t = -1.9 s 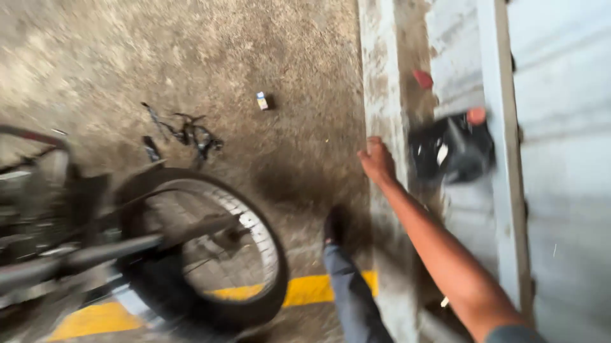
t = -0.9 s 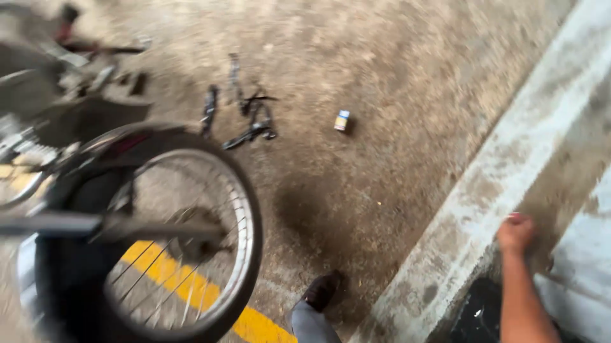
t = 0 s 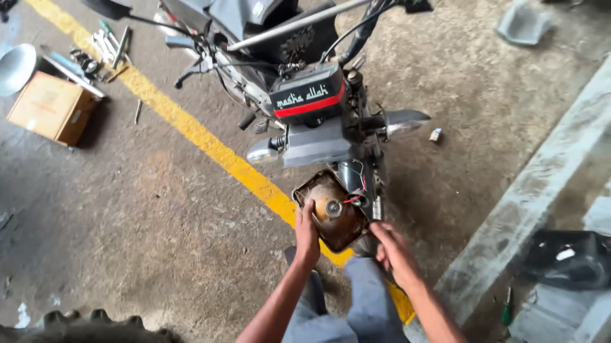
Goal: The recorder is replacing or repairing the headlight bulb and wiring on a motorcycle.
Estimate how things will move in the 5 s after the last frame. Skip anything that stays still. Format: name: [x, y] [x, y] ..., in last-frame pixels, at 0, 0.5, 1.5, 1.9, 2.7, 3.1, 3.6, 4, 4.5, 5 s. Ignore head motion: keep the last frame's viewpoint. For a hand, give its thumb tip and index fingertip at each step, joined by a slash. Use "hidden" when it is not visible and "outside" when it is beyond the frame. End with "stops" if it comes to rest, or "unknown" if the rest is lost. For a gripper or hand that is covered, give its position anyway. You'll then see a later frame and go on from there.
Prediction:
round bulb socket with wires: [360, 200] [349, 216] [351, 226] [350, 222] [348, 219] [345, 218] [348, 225] [353, 224] [355, 226] [359, 224]
left hand: [307, 202]/[313, 198] [303, 203]/[315, 205] [308, 207]/[308, 213] [306, 203]/[311, 200] [321, 219]/[321, 212] [339, 222]/[345, 211] [346, 228]/[350, 220] [355, 225]/[350, 215] [353, 220]/[351, 215] [352, 232]/[358, 216]
right hand: [379, 224]/[374, 226] [348, 244]/[348, 237] [350, 239]/[350, 239] [349, 236]/[349, 234] [346, 226]/[366, 208] [360, 219]/[358, 219] [363, 226]/[362, 229] [359, 224]/[367, 221] [362, 226]/[367, 218] [369, 225]/[372, 223]

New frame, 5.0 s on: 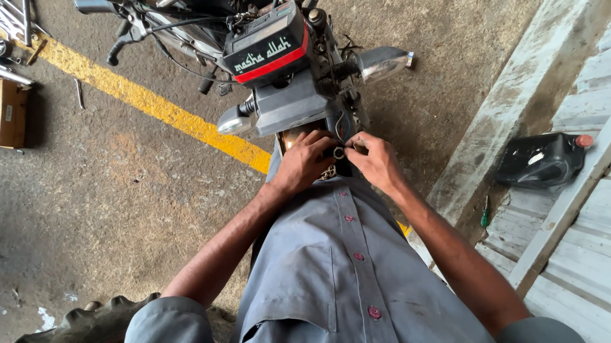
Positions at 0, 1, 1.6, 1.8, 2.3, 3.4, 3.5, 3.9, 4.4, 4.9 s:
small piece of red sandpaper: [357, 147] [349, 143] [344, 146] [343, 150] [339, 146] hidden hidden hidden hidden [374, 144]
right hand: [347, 150]/[350, 147] [347, 143]/[350, 138] [349, 148]/[345, 144] [345, 150]/[346, 146] [340, 147]/[344, 143] [342, 140]/[347, 141] [341, 145]/[345, 145] [341, 143]/[344, 140] [342, 139]/[345, 139] [370, 133]/[373, 131]

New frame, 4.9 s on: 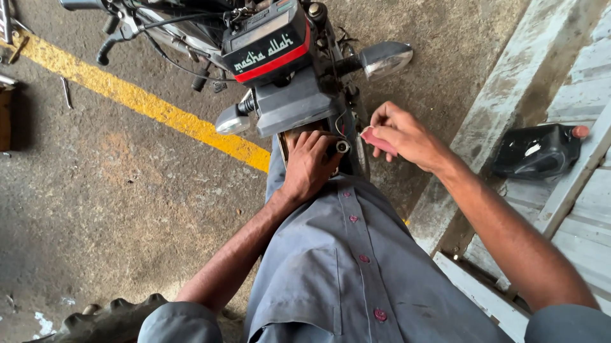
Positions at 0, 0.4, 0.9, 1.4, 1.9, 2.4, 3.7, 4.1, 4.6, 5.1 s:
small piece of red sandpaper: [377, 140] [370, 140] [359, 130] [356, 131] [353, 135] [354, 138] [348, 140] [345, 126] [354, 133] [352, 138]
left hand: [341, 155]/[338, 140] [341, 156]/[339, 139] [340, 156]/[338, 141] [338, 156]/[336, 139] [340, 155]/[337, 139] [340, 153]/[338, 140] [346, 135]/[345, 134] [340, 127]/[345, 127] [349, 132]/[351, 131] [344, 133]/[352, 134]
right hand: [373, 129]/[376, 127] [371, 144]/[362, 127] [376, 142]/[360, 119] [366, 137]/[360, 132] [354, 140]/[354, 135] [359, 138]/[351, 131] [354, 136]/[354, 132] [357, 141]/[350, 130] [361, 132]/[357, 129] [359, 142]/[359, 131]

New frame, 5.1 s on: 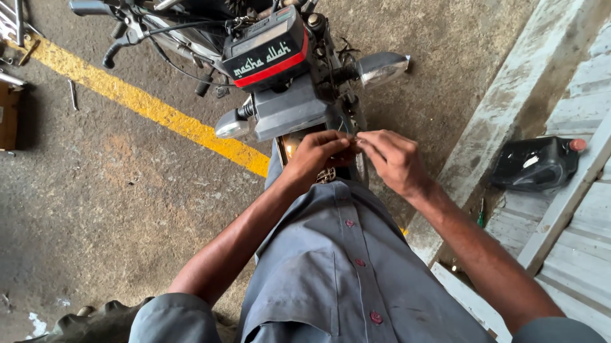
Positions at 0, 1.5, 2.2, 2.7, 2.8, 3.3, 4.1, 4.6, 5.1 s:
small piece of red sandpaper: [350, 144] [350, 147] [346, 138] [345, 142] [342, 139] [340, 140] [344, 134] stops
left hand: [343, 138]/[351, 140] [334, 161]/[338, 144] [335, 157]/[332, 145] [332, 158]/[332, 144] [333, 157]/[333, 143] [333, 157]/[331, 143] [333, 152]/[330, 138] stops
right hand: [358, 148]/[358, 136] [348, 151]/[352, 146] [345, 147]/[348, 142] [342, 147]/[348, 143] [343, 145]/[349, 141] [343, 147]/[347, 142] [339, 135]/[347, 134] stops

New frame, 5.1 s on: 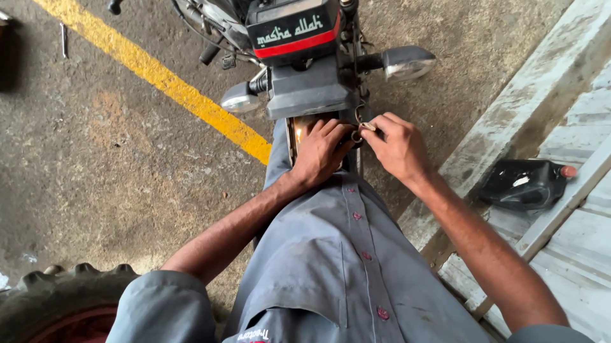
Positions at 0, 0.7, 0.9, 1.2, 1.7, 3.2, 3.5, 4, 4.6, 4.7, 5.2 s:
small piece of red sandpaper: [368, 127] [361, 130] [363, 131] [362, 129] [360, 125] [356, 133] [355, 131] [356, 128] [369, 121] [365, 127] [358, 133]

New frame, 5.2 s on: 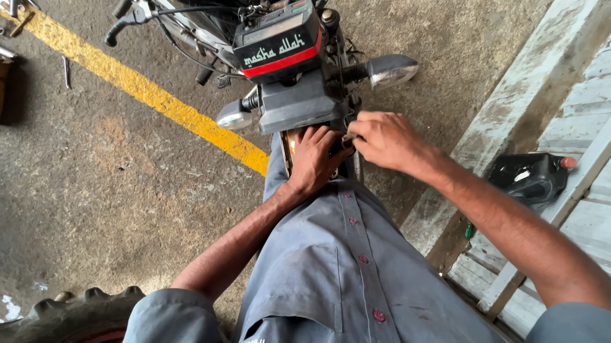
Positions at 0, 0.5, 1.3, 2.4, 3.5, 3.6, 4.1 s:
small piece of red sandpaper: [349, 137] [348, 136] [353, 128] [349, 132] [361, 117] [377, 111] [352, 134]
right hand: [352, 141]/[354, 136] [354, 136]/[357, 136] [350, 136]/[354, 135] [352, 138]/[354, 132] [365, 130]/[359, 129] [379, 118]/[373, 117] [354, 140]/[358, 136]

